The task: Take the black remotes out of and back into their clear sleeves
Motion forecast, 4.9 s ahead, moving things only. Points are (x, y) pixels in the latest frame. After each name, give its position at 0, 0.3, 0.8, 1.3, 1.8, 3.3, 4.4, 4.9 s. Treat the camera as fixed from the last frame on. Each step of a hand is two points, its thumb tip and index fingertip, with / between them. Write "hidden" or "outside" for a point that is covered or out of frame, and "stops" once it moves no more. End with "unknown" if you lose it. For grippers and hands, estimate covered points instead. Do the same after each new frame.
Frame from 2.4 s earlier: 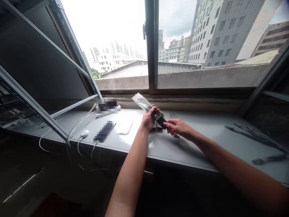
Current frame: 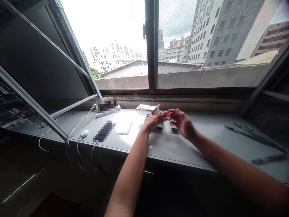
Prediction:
black remote control: (150, 109) (153, 109) (156, 110) (158, 113) (153, 113) (161, 119) (166, 119) (161, 114)
clear plastic sleeve: (148, 108) (152, 109) (156, 110) (162, 113) (156, 114) (161, 118) (167, 119) (162, 113)
left hand: (164, 112)/(162, 105) (168, 117)/(166, 107) (172, 123)/(172, 111) (162, 110)/(169, 111) (152, 108)/(154, 104) (164, 114)/(161, 108) (167, 117)/(168, 111) (162, 111)/(161, 104)
right hand: (176, 110)/(169, 112) (168, 115)/(168, 113) (166, 118)/(166, 118) (168, 115)/(168, 116) (165, 118)/(167, 120) (161, 130)/(164, 133) (166, 124)/(168, 128) (167, 118)/(169, 124)

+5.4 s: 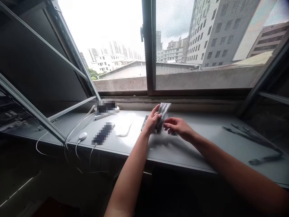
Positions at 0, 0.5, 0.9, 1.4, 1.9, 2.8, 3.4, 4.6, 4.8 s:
black remote control: (162, 117) (162, 109) (160, 106) (159, 104) (161, 105) (159, 112) (165, 119) (164, 123) (164, 124)
clear plastic sleeve: (162, 116) (162, 105) (159, 100) (158, 97) (162, 99) (157, 109) (164, 116) (163, 121) (164, 123)
left hand: (161, 114)/(159, 105) (164, 114)/(152, 103) (163, 114)/(153, 104) (164, 114)/(158, 106) (164, 114)/(159, 110) (165, 114)/(163, 109) (156, 113)/(158, 114) (153, 117)/(154, 118) (146, 113)/(144, 111)
right hand: (163, 124)/(163, 124) (167, 118)/(168, 119) (166, 118)/(166, 117) (165, 120)/(166, 117) (163, 124)/(165, 114) (165, 121)/(165, 117) (169, 121)/(166, 119) (164, 126)/(163, 123) (163, 126)/(163, 122)

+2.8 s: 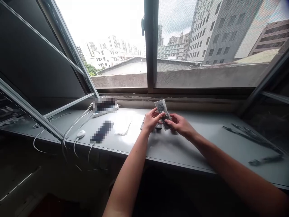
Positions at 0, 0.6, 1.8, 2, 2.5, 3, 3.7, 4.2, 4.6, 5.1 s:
black remote control: (163, 115) (169, 121) (166, 124) (166, 126) stops
clear plastic sleeve: (163, 114) (169, 119) (166, 123) (167, 125) stops
clear plastic sleeve: (122, 127) (122, 127) (122, 127) (122, 127) (122, 127) (138, 107) (150, 110) (151, 111) (156, 116) (154, 113)
left hand: (166, 114)/(163, 108) (156, 112)/(158, 113) (153, 115)/(154, 116) (146, 112)/(144, 109) (139, 117)/(135, 119) (140, 112)/(141, 108) (151, 111)/(153, 106) (148, 109)/(150, 103) (161, 112)/(164, 113) (157, 109)/(159, 112)
right hand: (165, 120)/(165, 116) (169, 120)/(166, 118) (164, 125)/(163, 121) (164, 125)/(163, 121) (163, 126)/(163, 121) (164, 126)/(164, 121) (161, 125)/(162, 120) (167, 118)/(166, 117) (166, 120)/(161, 116) (165, 122)/(161, 114)

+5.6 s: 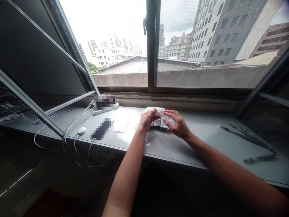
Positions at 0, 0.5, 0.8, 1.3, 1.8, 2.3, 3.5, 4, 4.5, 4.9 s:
left hand: (157, 108)/(156, 110) (156, 108)/(156, 110) (156, 108)/(156, 110) (158, 110)/(156, 110) (160, 110)/(158, 111) (159, 110)/(158, 111) (155, 106)/(159, 111) (149, 106)/(154, 109) (144, 107)/(148, 105) (142, 107)/(146, 103)
right hand: (164, 120)/(161, 113) (166, 119)/(160, 114) (167, 117)/(162, 112) (167, 117)/(162, 111) (164, 120)/(161, 115) (164, 120)/(161, 114) (165, 120)/(160, 117) (163, 122)/(158, 118) (162, 124)/(158, 113) (162, 124)/(157, 114)

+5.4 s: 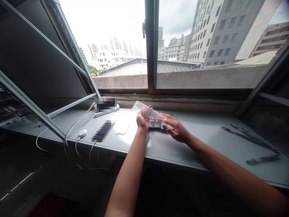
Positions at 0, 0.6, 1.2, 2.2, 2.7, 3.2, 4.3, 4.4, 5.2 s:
clear plastic sleeve: (149, 112) (149, 112) (149, 114) (147, 114) (145, 111) (143, 112) (146, 117) stops
black remote control: (158, 124) (158, 124) (158, 124) (158, 124) (158, 124) (158, 124) (157, 126) (157, 128) (157, 133)
left hand: (141, 109)/(146, 106) (142, 109)/(148, 106) (140, 110)/(146, 106) (134, 109)/(143, 106) (151, 109)/(150, 107) (143, 108)/(141, 108) (142, 107)/(143, 108) (142, 107)/(143, 108) (139, 108)/(141, 108)
right hand: (163, 127)/(156, 119) (161, 129)/(155, 120) (161, 129)/(156, 118) (160, 130)/(156, 118) (160, 131)/(155, 119) (161, 127)/(158, 126) (156, 138)/(152, 132) (156, 140)/(152, 134) (156, 139)/(151, 138)

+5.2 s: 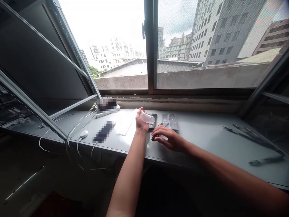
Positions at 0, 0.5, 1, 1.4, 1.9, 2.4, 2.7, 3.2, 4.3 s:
black remote control: (156, 135) (160, 125) (159, 119) (166, 116) (167, 120) stops
right hand: (157, 140)/(152, 138) (166, 125)/(165, 134) (163, 122)/(162, 121) (166, 121)/(165, 115) (170, 116)/(162, 117) (169, 116)/(165, 117) (168, 116)/(166, 117) (170, 116)/(164, 116) (169, 117)/(163, 117)

